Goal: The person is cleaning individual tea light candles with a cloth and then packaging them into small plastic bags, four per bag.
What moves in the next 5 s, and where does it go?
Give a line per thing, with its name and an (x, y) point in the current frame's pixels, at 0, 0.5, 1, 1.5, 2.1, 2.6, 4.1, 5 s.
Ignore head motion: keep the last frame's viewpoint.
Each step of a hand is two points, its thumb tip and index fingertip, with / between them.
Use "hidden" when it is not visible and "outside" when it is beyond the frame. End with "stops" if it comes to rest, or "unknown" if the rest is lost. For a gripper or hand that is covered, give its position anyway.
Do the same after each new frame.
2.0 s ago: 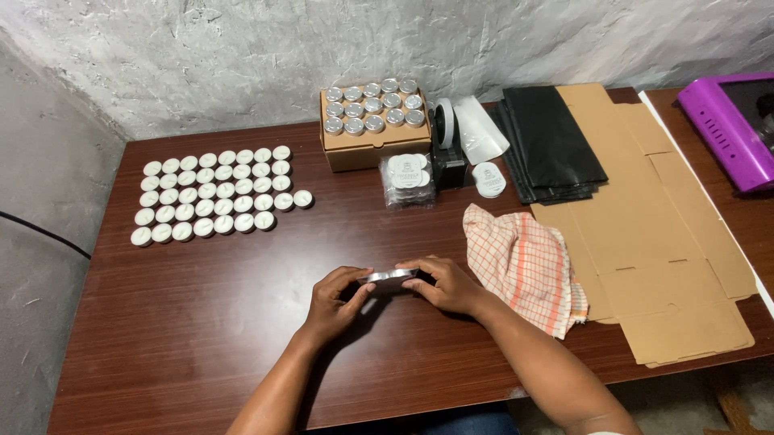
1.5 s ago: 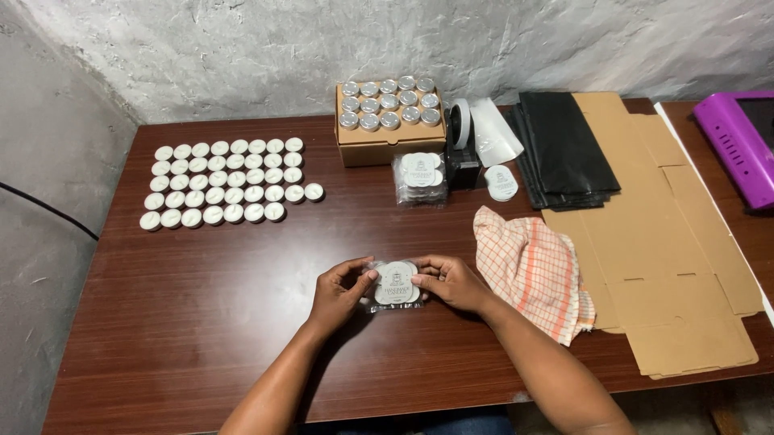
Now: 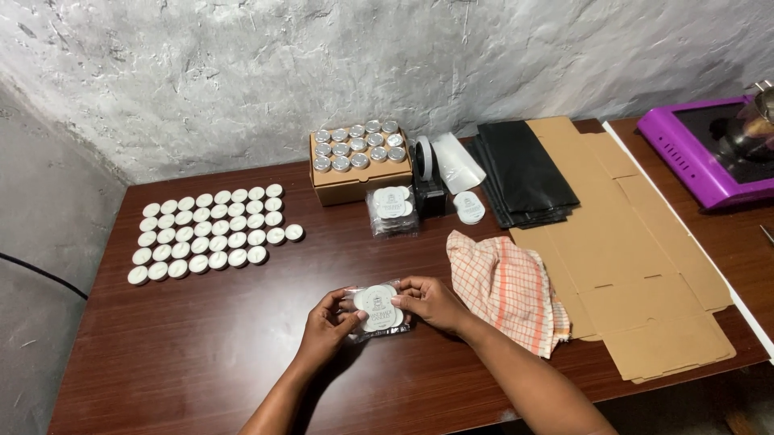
clear plastic bag of tea lights with label: (379, 309) (368, 297) (363, 233) (374, 195) (390, 197) stops
left hand: (362, 315)/(357, 292) (353, 302)/(345, 283) (354, 237)/(336, 222) (364, 197)/(343, 187) (383, 196)/(360, 181) (381, 201)/(356, 176) (275, 276)/(271, 275) (269, 262)/(246, 251)
right hand: (392, 303)/(390, 292) (437, 257)/(438, 244) (453, 261)/(458, 247) (452, 260)/(458, 248) (451, 260)/(457, 249) (452, 260)/(456, 248) (453, 257)/(458, 243) (445, 262)/(445, 254)

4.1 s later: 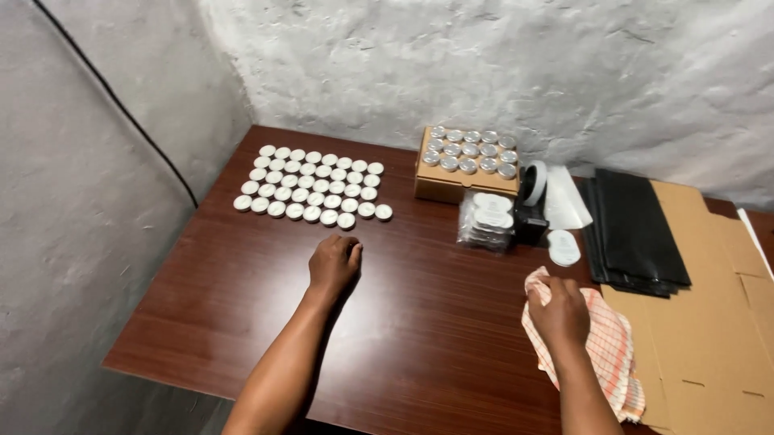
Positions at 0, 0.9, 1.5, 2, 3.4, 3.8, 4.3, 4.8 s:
orange and white checked cloth: (595, 344) (590, 341) (591, 341) (580, 346) (564, 341) (553, 333) stops
white tea light candle: (346, 220) (349, 221) (350, 225) (358, 240) (439, 287) (448, 297) stops
left hand: (360, 248)/(356, 245) (357, 233)/(341, 216) (357, 232)/(344, 218) (366, 250)/(354, 233) (435, 298)/(439, 277) (446, 307)/(448, 285) stops
right hand: (532, 295)/(542, 282) (524, 296)/(526, 288) (521, 297)/(525, 284) (498, 308)/(497, 299) (478, 307)/(471, 294) (463, 309)/(458, 296) stops

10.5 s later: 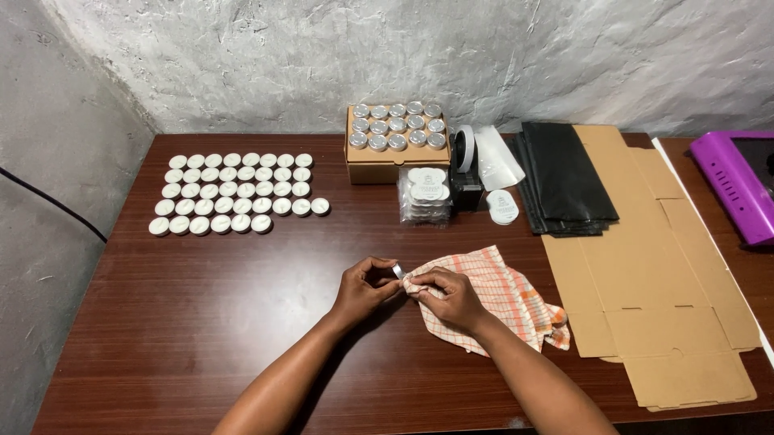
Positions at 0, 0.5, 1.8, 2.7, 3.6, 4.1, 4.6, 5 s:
white tea light candle: (398, 271) (401, 276) (404, 282) (401, 275) (405, 284) stops

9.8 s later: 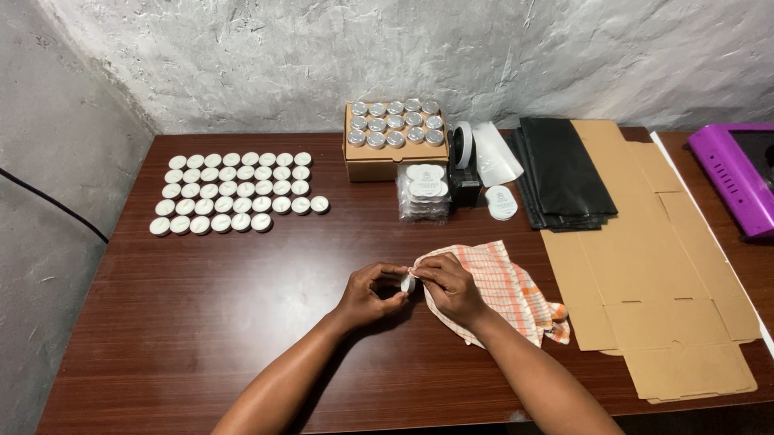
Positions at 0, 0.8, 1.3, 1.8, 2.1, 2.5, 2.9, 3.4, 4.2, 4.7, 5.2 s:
orange and white checked cloth: (498, 291) (497, 291) (498, 290) (515, 292) stops
white tea light candle: (406, 283) (407, 279) (400, 273) (394, 261) (398, 240) (403, 234) stops
white tea light candle: (261, 221) (261, 221) (261, 221) (261, 221) (261, 221) (261, 221) (261, 221) (261, 221) (261, 221) (260, 222) (289, 228)
left hand: (408, 294)/(407, 269) (405, 287)/(405, 266) (403, 283)/(404, 261) (395, 273)/(389, 244) (400, 251)/(397, 233) (408, 244)/(403, 226) (405, 247)/(398, 224) (333, 242)/(325, 225) (273, 226)/(250, 214) (271, 227)/(252, 218) (297, 235)/(285, 217)
right hand: (418, 274)/(412, 273) (418, 286)/(415, 280) (426, 276)/(420, 269) (450, 265)/(443, 257) (448, 268)/(441, 259) (448, 268)/(440, 260) (448, 268)/(442, 259) (445, 267)/(438, 259) (448, 266)/(441, 259) (445, 266)/(440, 260) (441, 268)/(438, 260)

